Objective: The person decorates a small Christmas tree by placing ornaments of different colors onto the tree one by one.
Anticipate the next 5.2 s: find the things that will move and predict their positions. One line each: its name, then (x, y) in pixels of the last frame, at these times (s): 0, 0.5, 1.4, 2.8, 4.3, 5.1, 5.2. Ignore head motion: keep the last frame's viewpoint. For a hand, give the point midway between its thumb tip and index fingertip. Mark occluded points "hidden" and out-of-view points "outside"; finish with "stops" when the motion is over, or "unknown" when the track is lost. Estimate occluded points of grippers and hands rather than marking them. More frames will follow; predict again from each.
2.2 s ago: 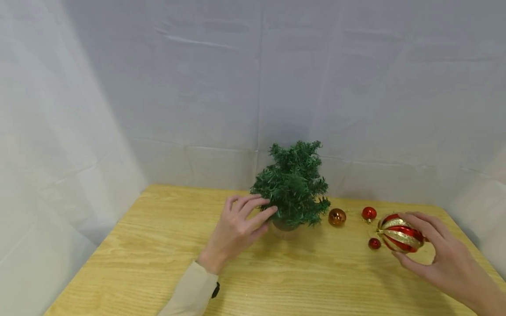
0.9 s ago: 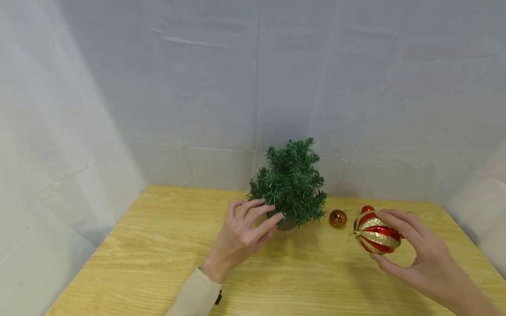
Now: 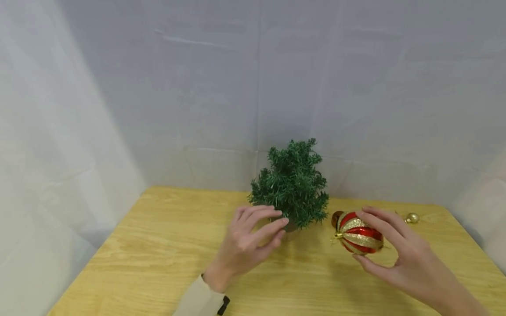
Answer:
large red and gold striped ornament: (361, 233) (358, 232) (344, 233) (346, 236) (358, 244) stops
left hand: (279, 224) (300, 239) (309, 247) (300, 242) (308, 250) stops
right hand: (348, 232) (344, 234) (331, 237) (334, 240) (322, 243) (322, 247) (322, 247)

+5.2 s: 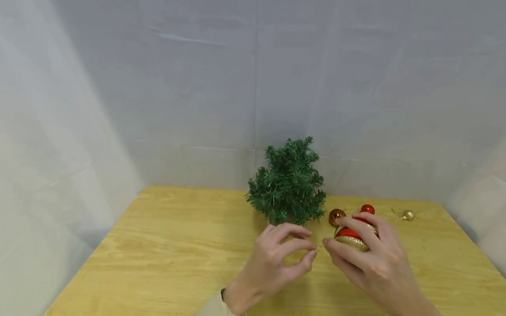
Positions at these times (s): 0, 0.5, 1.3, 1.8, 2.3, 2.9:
large red and gold striped ornament: (357, 238) (352, 239) (321, 262) (315, 257) (310, 249) (306, 251)
left hand: (306, 248) (306, 246) (303, 250) (299, 245) (295, 236) (289, 217)
right hand: (319, 245) (316, 248) (316, 250) (316, 247) (311, 239) (305, 221)

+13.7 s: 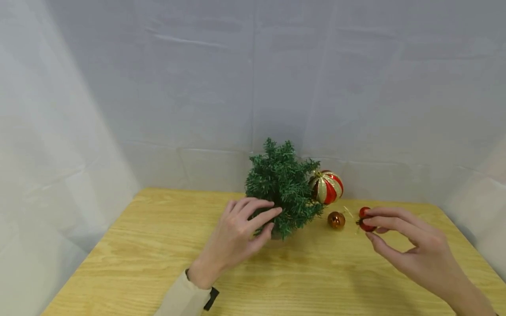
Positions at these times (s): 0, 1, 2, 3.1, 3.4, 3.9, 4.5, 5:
small dark red ball ornament: (368, 223) (339, 232) (325, 238) (334, 244) (305, 239) (313, 245) (299, 230) (299, 207)
left hand: (270, 216) (276, 218) (283, 229) (284, 234) (284, 233) (280, 228) (271, 212) (267, 194)
right hand: (358, 232) (332, 239) (318, 247) (304, 243) (307, 238) (304, 233) (297, 214) (291, 195)

